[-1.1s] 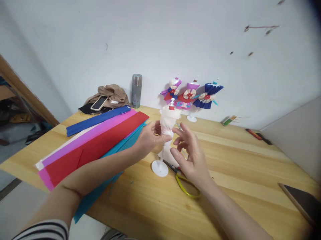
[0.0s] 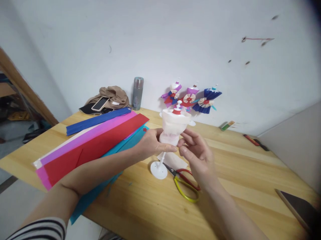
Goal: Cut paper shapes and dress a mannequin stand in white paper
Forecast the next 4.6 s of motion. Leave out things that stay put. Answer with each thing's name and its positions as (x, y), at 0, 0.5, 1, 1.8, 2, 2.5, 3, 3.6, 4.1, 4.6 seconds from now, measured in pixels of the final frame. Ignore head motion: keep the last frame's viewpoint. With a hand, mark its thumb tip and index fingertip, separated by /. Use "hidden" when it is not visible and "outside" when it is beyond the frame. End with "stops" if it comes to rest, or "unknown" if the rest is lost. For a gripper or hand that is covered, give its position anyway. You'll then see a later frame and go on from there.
white mannequin stand with white paper bodice: (170, 138) (163, 130) (171, 133) (165, 128) (166, 128) (166, 128) (165, 127) (166, 127) (165, 127) (159, 132)
left hand: (179, 150)/(173, 140) (168, 139)/(165, 133) (170, 146)/(165, 140) (167, 138)/(164, 135) (167, 137)/(164, 135) (167, 138)/(162, 136) (168, 139)/(162, 135) (166, 131)/(165, 117) (164, 127)/(164, 122) (157, 128)/(157, 124)
right hand: (179, 144)/(180, 129) (156, 151)/(155, 147) (156, 149)/(155, 151) (167, 128)/(166, 124) (169, 127)/(167, 129) (168, 126)/(169, 134) (167, 128)/(166, 128) (166, 130)/(168, 125) (165, 133)/(166, 124) (166, 137)/(164, 141)

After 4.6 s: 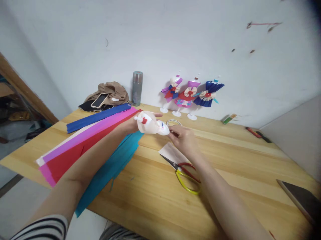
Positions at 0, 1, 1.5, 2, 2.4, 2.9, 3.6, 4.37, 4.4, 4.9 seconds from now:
white mannequin stand with white paper bodice: (160, 127) (159, 175) stops
white tape roll: (174, 124) (174, 124) (174, 124) (172, 125) (182, 127) (197, 132) (213, 132) (209, 149) (207, 151) (194, 168)
thin wooden toothpick: hidden hidden hidden hidden hidden hidden (163, 138) (181, 143) stops
left hand: (158, 123)/(157, 119) (158, 128)/(160, 129) (156, 121)/(156, 124) (154, 121)/(153, 123) (155, 129)/(155, 130) (156, 120)/(156, 122) (171, 129)/(166, 129) (193, 159)/(181, 160) (193, 160)/(182, 161) (173, 158)/(169, 162)
right hand: (167, 132)/(165, 136) (186, 158)/(182, 159) (191, 142)/(187, 141) (171, 127)/(172, 125) (191, 130)/(191, 130) (209, 128)/(208, 132) (217, 125)/(220, 131) (198, 140)/(205, 145) (197, 142)/(203, 146) (221, 132)/(199, 129)

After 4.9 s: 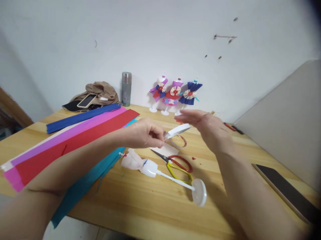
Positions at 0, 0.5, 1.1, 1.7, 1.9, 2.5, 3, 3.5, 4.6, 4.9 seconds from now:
white tape roll: (177, 131) (192, 130) (196, 130) (201, 130) (196, 131) (191, 122) (190, 127) (185, 123) (185, 133) (172, 128)
thin wooden toothpick: (168, 129) (169, 133) (176, 141) (167, 138) (164, 138) (154, 135) (152, 135) (152, 135) (152, 135) hidden
left hand: (162, 145)/(159, 149) (167, 140)/(163, 141) (177, 149)/(169, 147) (176, 148)/(175, 147) (170, 145)/(171, 144) (172, 139)/(166, 137) (169, 139)/(165, 137) (167, 132)/(163, 132) (166, 138)/(167, 138) (162, 131)/(164, 133)
right hand: (202, 113)/(183, 116) (205, 109)/(198, 132) (220, 100)/(210, 130) (222, 100)/(210, 132) (222, 102)/(208, 135) (207, 110)/(192, 117) (192, 113)/(195, 122) (204, 146)/(215, 149) (196, 122)/(191, 124) (193, 142)/(193, 144)

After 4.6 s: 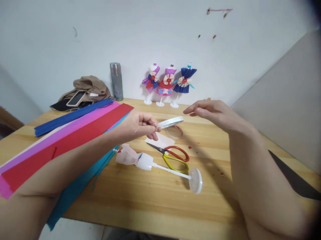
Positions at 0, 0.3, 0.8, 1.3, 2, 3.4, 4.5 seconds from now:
white tape roll: (171, 123) (163, 117) (155, 113) (154, 111) (156, 114) (144, 116) (147, 128)
scissors with red and yellow handles: (169, 154) (169, 154) (167, 155) (176, 142) (171, 135) hidden (161, 147)
left hand: (157, 130)/(158, 130) (153, 124)/(155, 125) (149, 116)/(149, 118) (149, 118)/(149, 119) (152, 122)/(150, 121) (140, 124)/(142, 125) (136, 123)/(140, 125)
right hand: (188, 110)/(184, 113) (185, 131)/(187, 133) (178, 163)/(172, 156) (176, 144)/(180, 141) (183, 133)/(161, 138) unknown

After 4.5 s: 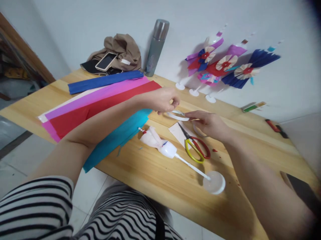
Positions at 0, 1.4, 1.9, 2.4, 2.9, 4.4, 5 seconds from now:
white mannequin stand with white paper bodice: (169, 149) (160, 145) (161, 147) (155, 143) stops
left hand: (170, 107)/(172, 111) (142, 133)/(142, 138) (142, 131)/(142, 137) (144, 131)/(144, 137) (144, 133)/(146, 140) stops
right hand: (192, 122)/(182, 119) (161, 147)/(152, 148) (166, 147)/(155, 149) (164, 148)/(157, 153) (163, 151)/(154, 149) (163, 155)/(149, 148) (163, 154)/(152, 153)

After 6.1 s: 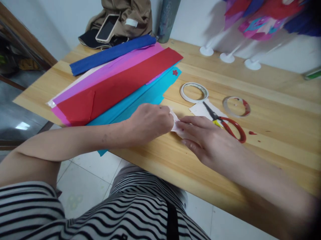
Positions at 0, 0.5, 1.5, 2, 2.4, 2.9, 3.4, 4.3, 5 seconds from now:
right hand: (184, 136)/(175, 136) (182, 138)/(171, 133) (180, 138)/(166, 132) (180, 137)/(166, 131) (177, 138)/(167, 132) (178, 139)/(164, 134) (181, 133)/(167, 127) (186, 131)/(172, 127) (187, 129)/(172, 124)

